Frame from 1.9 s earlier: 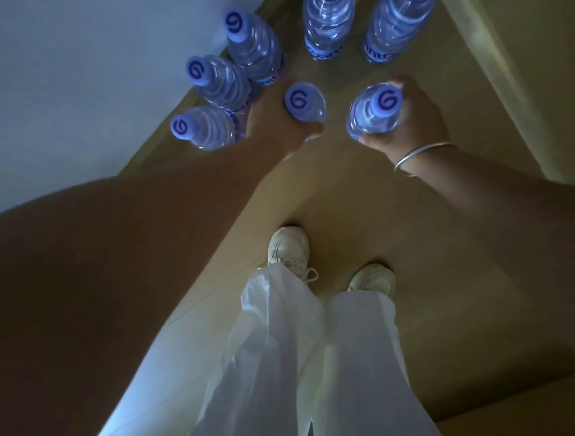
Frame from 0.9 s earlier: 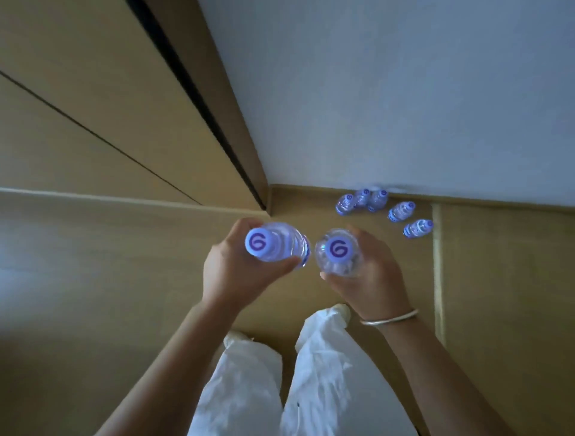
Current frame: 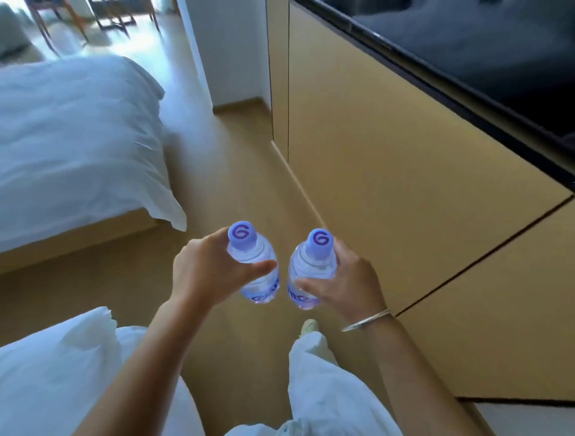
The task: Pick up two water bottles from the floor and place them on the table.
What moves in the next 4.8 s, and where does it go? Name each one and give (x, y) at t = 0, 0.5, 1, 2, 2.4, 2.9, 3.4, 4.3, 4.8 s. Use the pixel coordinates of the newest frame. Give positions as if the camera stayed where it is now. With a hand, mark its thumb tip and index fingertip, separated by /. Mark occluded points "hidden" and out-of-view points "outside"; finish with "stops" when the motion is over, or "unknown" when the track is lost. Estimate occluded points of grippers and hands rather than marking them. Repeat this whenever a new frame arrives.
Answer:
clear water bottle with purple cap: (253, 263) (243, 128) (192, 78) (153, 15) (150, 3) outside outside outside outside
clear water bottle with purple cap: (312, 269) (280, 134) (226, 85) (177, 24) (172, 11) (155, 0) outside outside outside
left hand: (274, 258)/(247, 254) (256, 129)/(238, 128) (203, 78)/(192, 79) (162, 19)/(155, 16) (158, 5)/(150, 5) outside outside outside outside
right hand: (296, 283)/(309, 251) (271, 141)/(275, 124) (215, 87)/(223, 79) (171, 26)/(173, 19) (167, 12)/(169, 6) (150, 1)/outside outside outside outside

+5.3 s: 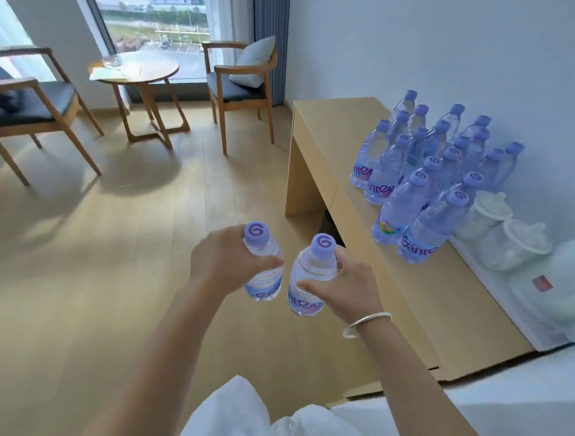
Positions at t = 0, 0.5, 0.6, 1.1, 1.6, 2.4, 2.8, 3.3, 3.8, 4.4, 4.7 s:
clear water bottle with purple cap: (261, 262) (270, 141) (272, 124) (313, 99) (356, 98) (366, 107) (363, 107) hidden hidden hidden hidden
clear water bottle with purple cap: (312, 275) (300, 164) (303, 151) (341, 121) (376, 120) (382, 116) (380, 117) hidden hidden hidden hidden
left hand: (281, 254)/(261, 250) (284, 144)/(272, 139) (287, 127)/(274, 123) (325, 104)/(315, 95) (364, 103)/(360, 99) (357, 115)/(354, 109) (331, 146)/(339, 155) (293, 237)/(317, 249) (264, 395)/(300, 414) unknown
right hand: (302, 281)/(310, 263) (289, 160)/(299, 153) (294, 144)/(303, 141) (335, 112)/(346, 110) (368, 109)/(384, 110) (362, 106)/(380, 117) (339, 149)/(346, 158) (250, 258)/(259, 281) (188, 418)/outside unknown

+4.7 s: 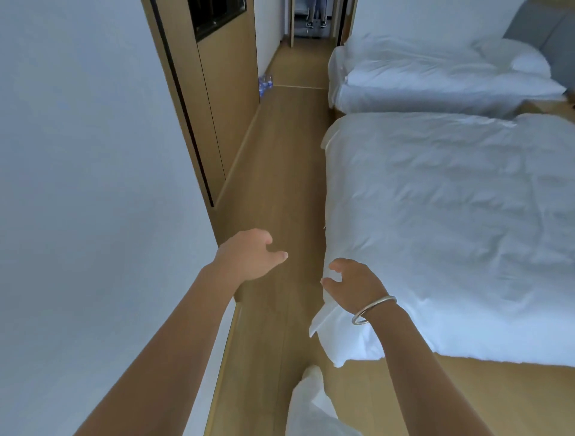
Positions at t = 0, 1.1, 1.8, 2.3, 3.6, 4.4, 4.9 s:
left hand: (286, 248)/(270, 233) (285, 87)/(278, 90) (297, 61)/(292, 64) (301, 49)/(296, 52) (291, 28)/(287, 31) (283, 23)/(280, 23) (277, 27)/(274, 30)
right hand: (324, 274)/(327, 261) (302, 101)/(306, 101) (315, 67)/(316, 68) (313, 56)/(314, 57) (303, 31)/(303, 33) (290, 24)/(290, 26) (285, 25)/(284, 27)

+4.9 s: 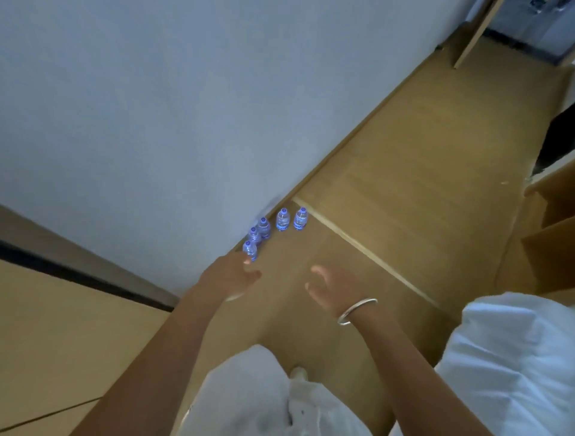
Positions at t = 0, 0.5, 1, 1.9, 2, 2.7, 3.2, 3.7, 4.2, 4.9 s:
clear water bottle with purple cap: (250, 250) (250, 250) (250, 250) (249, 249) (248, 251) (242, 270) (228, 321) outside hidden hidden
clear water bottle with purple cap: (254, 236) (254, 236) (254, 236) (254, 236) (252, 236) (259, 249) (249, 260) outside hidden hidden
left hand: (259, 268)/(251, 259) (264, 218)/(252, 214) (264, 227)/(249, 228) (258, 248)/(245, 248) (256, 250)/(244, 249) (250, 263)/(236, 267) (251, 305)/(204, 325) outside unknown
right hand: (308, 278)/(312, 260) (289, 215)/(290, 208) (282, 223)/(280, 217) (253, 242)/(256, 231) (250, 243)/(255, 232) (267, 255)/(256, 245) (254, 275)/(240, 266) outside unknown

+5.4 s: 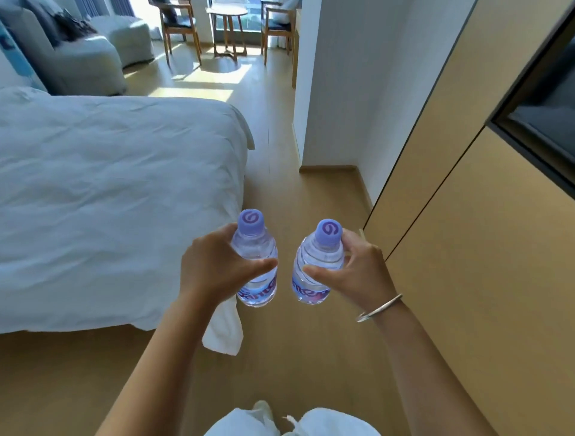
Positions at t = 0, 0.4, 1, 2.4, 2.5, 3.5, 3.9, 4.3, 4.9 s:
clear water bottle with purple cap: (254, 258) (255, 176) (278, 88) (263, 19) (262, 15) outside outside outside outside
clear water bottle with purple cap: (318, 262) (300, 198) (308, 112) (282, 38) (281, 35) (275, 15) (285, 7) (289, 8) (305, 8)
left hand: (276, 260)/(257, 239) (268, 175)/(258, 169) (287, 87)/(278, 86) (268, 18)/(263, 20) (267, 13)/(262, 17) outside outside outside outside
right hand: (303, 268)/(315, 240) (287, 187)/(296, 171) (302, 96)/(307, 88) (277, 24)/(279, 20) (276, 23)/(279, 18) (270, 4)/(272, 0) outside outside outside

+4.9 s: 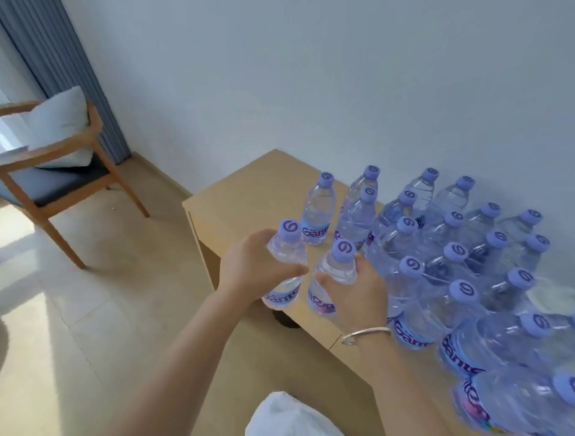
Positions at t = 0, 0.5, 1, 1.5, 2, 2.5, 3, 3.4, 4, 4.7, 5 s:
clear water bottle with purple cap: (284, 265) (318, 221) (308, 229) (302, 231) hidden hidden hidden hidden hidden hidden hidden
clear water bottle with purple cap: (332, 278) (346, 254) (354, 256) (346, 261) (346, 261) hidden hidden hidden hidden hidden hidden
left hand: (308, 264)/(288, 243) (336, 226)/(321, 212) (321, 241)/(314, 217) (327, 308)/(324, 295) outside unknown
right hand: (319, 272)/(336, 261) (332, 236)/(348, 231) (334, 240)/(391, 241) (359, 341)/(378, 343) outside unknown

